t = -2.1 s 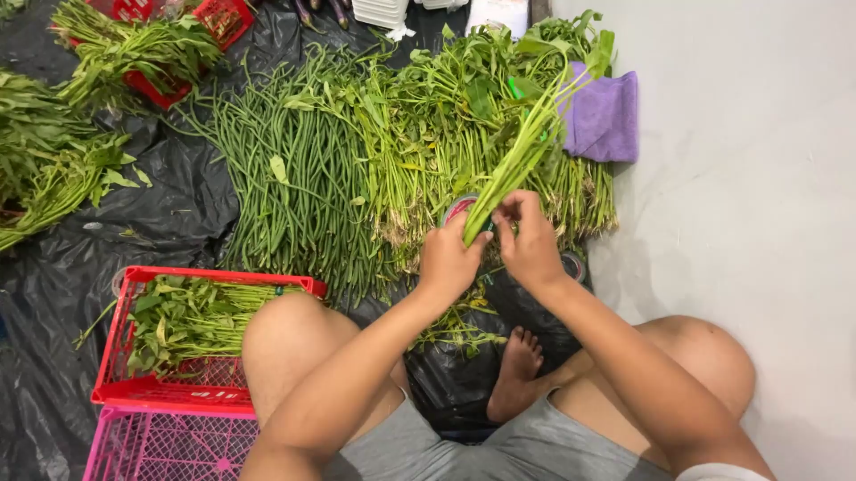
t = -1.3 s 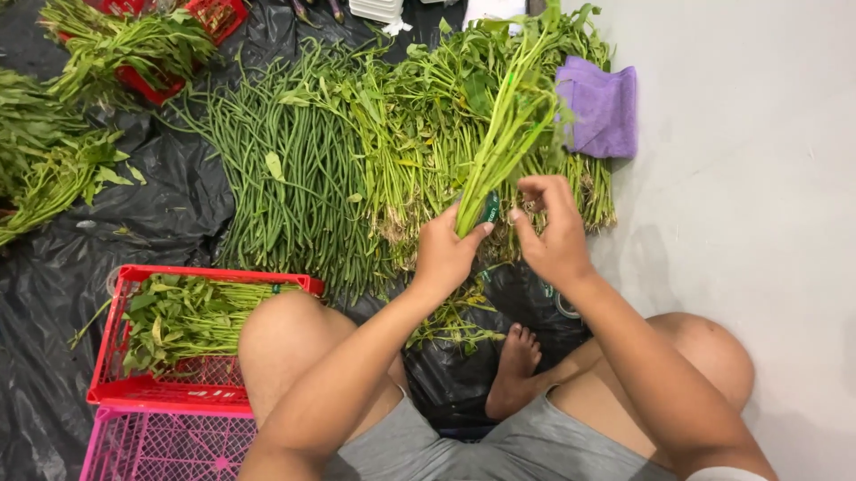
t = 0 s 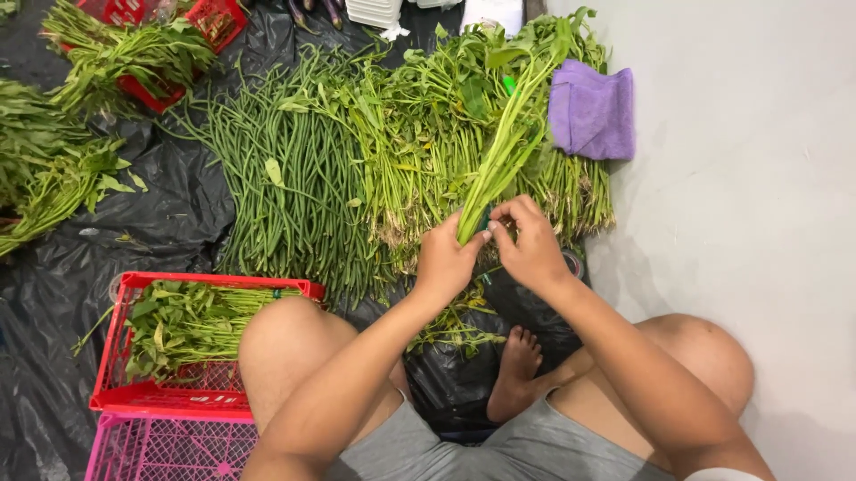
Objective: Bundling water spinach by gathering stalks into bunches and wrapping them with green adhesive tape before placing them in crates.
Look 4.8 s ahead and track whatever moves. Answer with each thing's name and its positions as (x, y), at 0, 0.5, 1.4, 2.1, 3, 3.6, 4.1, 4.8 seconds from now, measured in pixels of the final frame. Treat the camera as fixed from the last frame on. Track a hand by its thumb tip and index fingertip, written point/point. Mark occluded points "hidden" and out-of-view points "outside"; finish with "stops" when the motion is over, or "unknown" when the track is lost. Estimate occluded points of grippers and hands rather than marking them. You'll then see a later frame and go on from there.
bunch of water spinach: (504, 150) (508, 153) (483, 149) (481, 160) (502, 188) (513, 199) stops
roll of green printed tape: (481, 220) (484, 224) (480, 225) (465, 277) (481, 261) (477, 276) (469, 249) (463, 270)
left hand: (487, 233)/(472, 210) (489, 235)/(476, 218) (472, 217)/(469, 218) (470, 222)/(474, 215) (467, 235)/(456, 247) (486, 267)/(463, 224) (468, 259)/(445, 235) (441, 249)/(438, 246)
right hand: (494, 223)/(493, 220) (496, 221)/(493, 222) (499, 225)/(500, 222) (464, 254)/(469, 252) (482, 246)/(493, 241) (477, 254)/(483, 247) (477, 244)/(476, 238) (469, 247)/(464, 243)

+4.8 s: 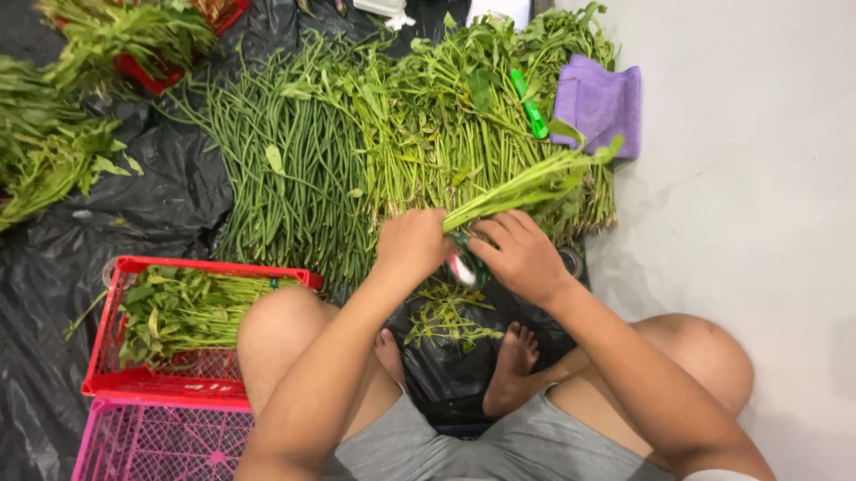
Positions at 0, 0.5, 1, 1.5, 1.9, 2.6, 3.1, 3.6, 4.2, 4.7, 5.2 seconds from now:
bunch of water spinach: (515, 191) (539, 225) (557, 253) (558, 255) (556, 252) (558, 239) (514, 244) (509, 242) (512, 172) (493, 162) (491, 174)
roll of green printed tape: (465, 265) (463, 271) (460, 282) (467, 284) (470, 282) (471, 289) (476, 293) (482, 289) (470, 241) (454, 251) (444, 248)
left hand: (443, 243)/(440, 240) (444, 233)/(451, 232) (442, 240)/(452, 230) (450, 232)/(449, 233) (453, 233)/(456, 232) (456, 253)/(458, 238) (470, 264)/(453, 253) (473, 258)/(457, 258) (440, 207)/(440, 218) (429, 197)/(422, 224) (425, 208)/(427, 230)
right hand: (472, 241)/(467, 237) (469, 243)/(470, 241) (470, 253)/(476, 253) (471, 251)/(476, 248) (474, 250)/(476, 248) (481, 247)/(474, 236) (477, 254)/(475, 239) (480, 252)/(479, 234) (480, 258)/(474, 234) (470, 271)/(453, 277) (456, 269)/(447, 261)

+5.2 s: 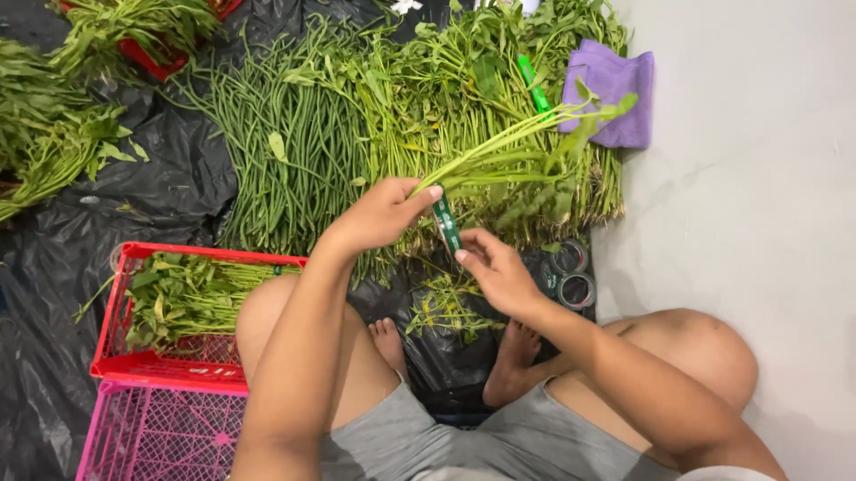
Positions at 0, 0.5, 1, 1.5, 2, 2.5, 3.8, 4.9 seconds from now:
bunch of water spinach: (498, 156) (502, 239) (530, 279) (526, 244) (584, 181) (542, 169) (463, 111) (464, 112)
roll of green printed tape: (448, 232) (474, 270) (480, 229) (486, 190) (484, 148) (451, 172) (482, 176) (495, 192)
left hand: (429, 191)/(431, 214) (469, 245)/(464, 256) (502, 283)/(479, 286) (491, 245)/(487, 244) (495, 225)/(466, 226) (466, 220)/(446, 223) (457, 200)/(454, 170) (471, 203)/(442, 145)
right hand: (460, 253)/(451, 245) (488, 198)/(501, 192) (474, 264)/(473, 265) (486, 180)/(489, 153) (490, 164)/(496, 146) (467, 201)/(457, 197) (527, 190)/(533, 185) (536, 196)/(523, 184)

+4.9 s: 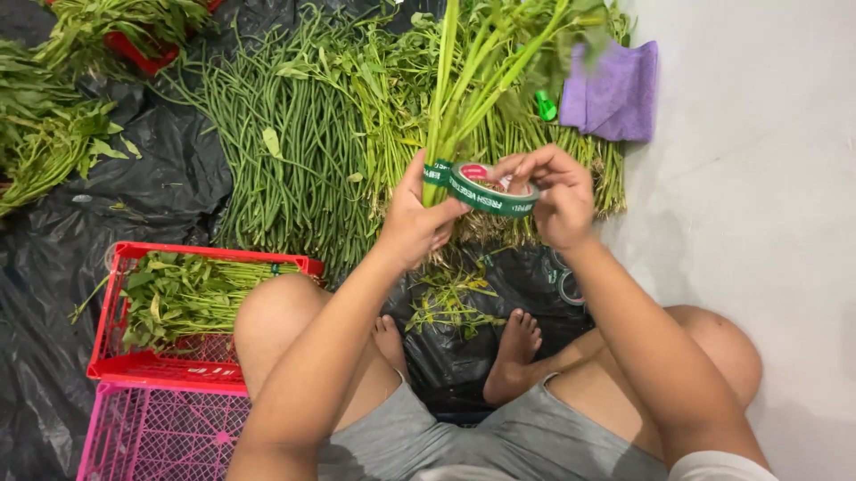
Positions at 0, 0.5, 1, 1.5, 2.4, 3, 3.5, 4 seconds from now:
bunch of water spinach: (461, 107) (462, 108) (446, 88) (448, 77) (456, 81) (519, 129) (535, 169) (542, 175)
roll of green printed tape: (494, 188) (489, 190) (476, 176) (471, 173) (485, 173) (487, 205) (493, 235) (492, 241)
bright green knife: (540, 96) (540, 96) (540, 96) (531, 88) (578, 119) (575, 225) (516, 254) (517, 242)
left hand: (470, 199)/(439, 140) (457, 207)/(447, 148) (435, 168)/(430, 147) (433, 163)/(422, 147) (467, 181)/(460, 150) (464, 211)/(459, 171) (461, 222)/(471, 195) (463, 227)/(472, 198)
right hand: (536, 192)/(522, 179) (540, 182)/(511, 173) (562, 153)/(548, 154) (537, 127)/(550, 105) (612, 124)/(624, 120) (580, 199)/(586, 181) (550, 232)/(558, 219) (552, 230)/(558, 218)

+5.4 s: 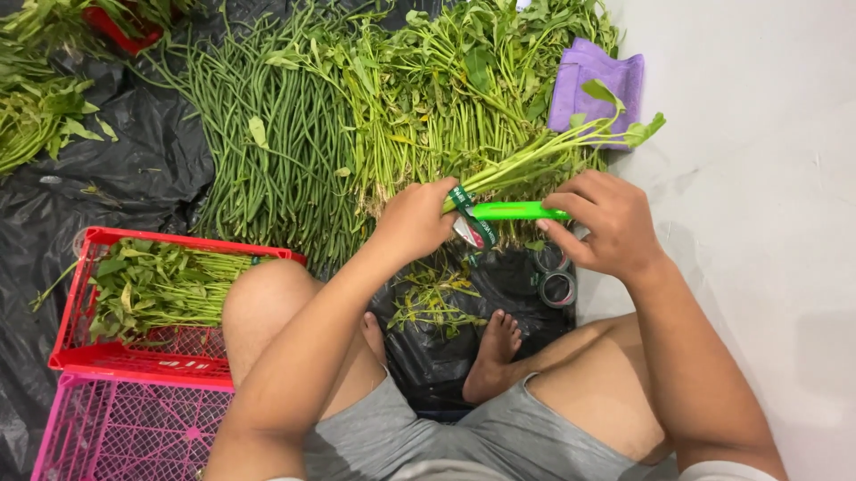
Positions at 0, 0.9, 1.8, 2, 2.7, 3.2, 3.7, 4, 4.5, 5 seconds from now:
bunch of water spinach: (524, 163) (525, 166) (522, 209) (512, 190) (533, 221) (550, 215) (599, 214) (570, 228) (562, 222) (508, 222)
roll of green printed tape: (473, 231) (473, 234) (465, 250) (466, 244) (473, 264) (475, 248) (486, 160) (494, 99) (524, 109) (524, 109)
bright green knife: (522, 211) (522, 211) (528, 128) stops
left hand: (450, 218)/(454, 191) (451, 219)/(455, 191) (445, 235)/(456, 212) (444, 227)/(448, 204) (458, 247)/(458, 224) (457, 238)/(463, 206) (433, 251)/(409, 247) (452, 162)/(464, 110) (475, 240)/(474, 226) (446, 233)/(451, 209)
right hand: (540, 216)/(546, 204) (542, 217)/(547, 203) (568, 124)/(576, 108) (557, 151)/(548, 136) (477, 240)/(468, 203) (496, 229)/(496, 202) (567, 222)/(563, 202) (536, 240)/(526, 216) (504, 219)/(503, 216) (526, 233)/(516, 212)

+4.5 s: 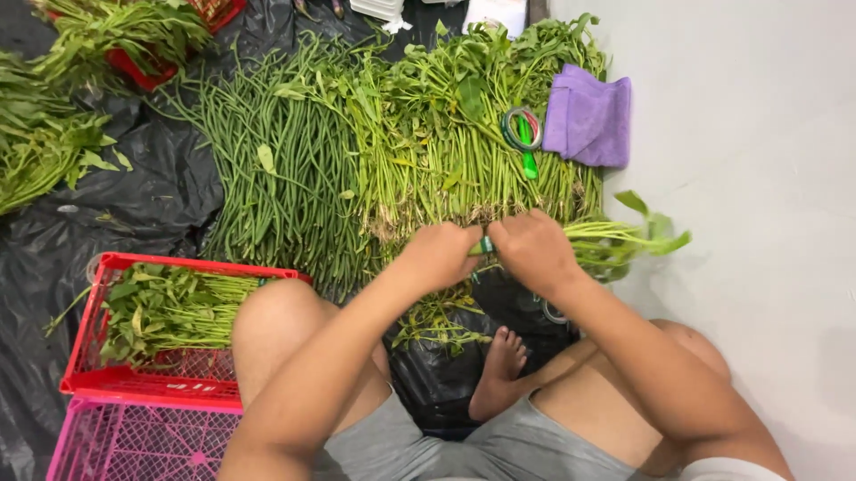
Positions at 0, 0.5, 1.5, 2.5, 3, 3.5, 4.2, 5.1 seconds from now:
bunch of water spinach: (555, 238) (503, 239) (510, 239) (152, 244) (165, 314) (178, 320) (153, 328) (228, 330)
left hand: (472, 257)/(471, 244) (443, 250)/(448, 228) (470, 247)/(468, 223) (33, 211)/(38, 217) (160, 307)/(145, 331) (205, 317)/(173, 337) (96, 302)/(78, 314) (272, 326)/(249, 340)
right hand: (500, 236)/(498, 234) (521, 249)/(510, 230) (524, 228)/(506, 213) (308, 282)/(299, 266) (269, 334)/(266, 320) (254, 346)/(239, 320) (257, 351)/(241, 333) (304, 341)/(316, 343)

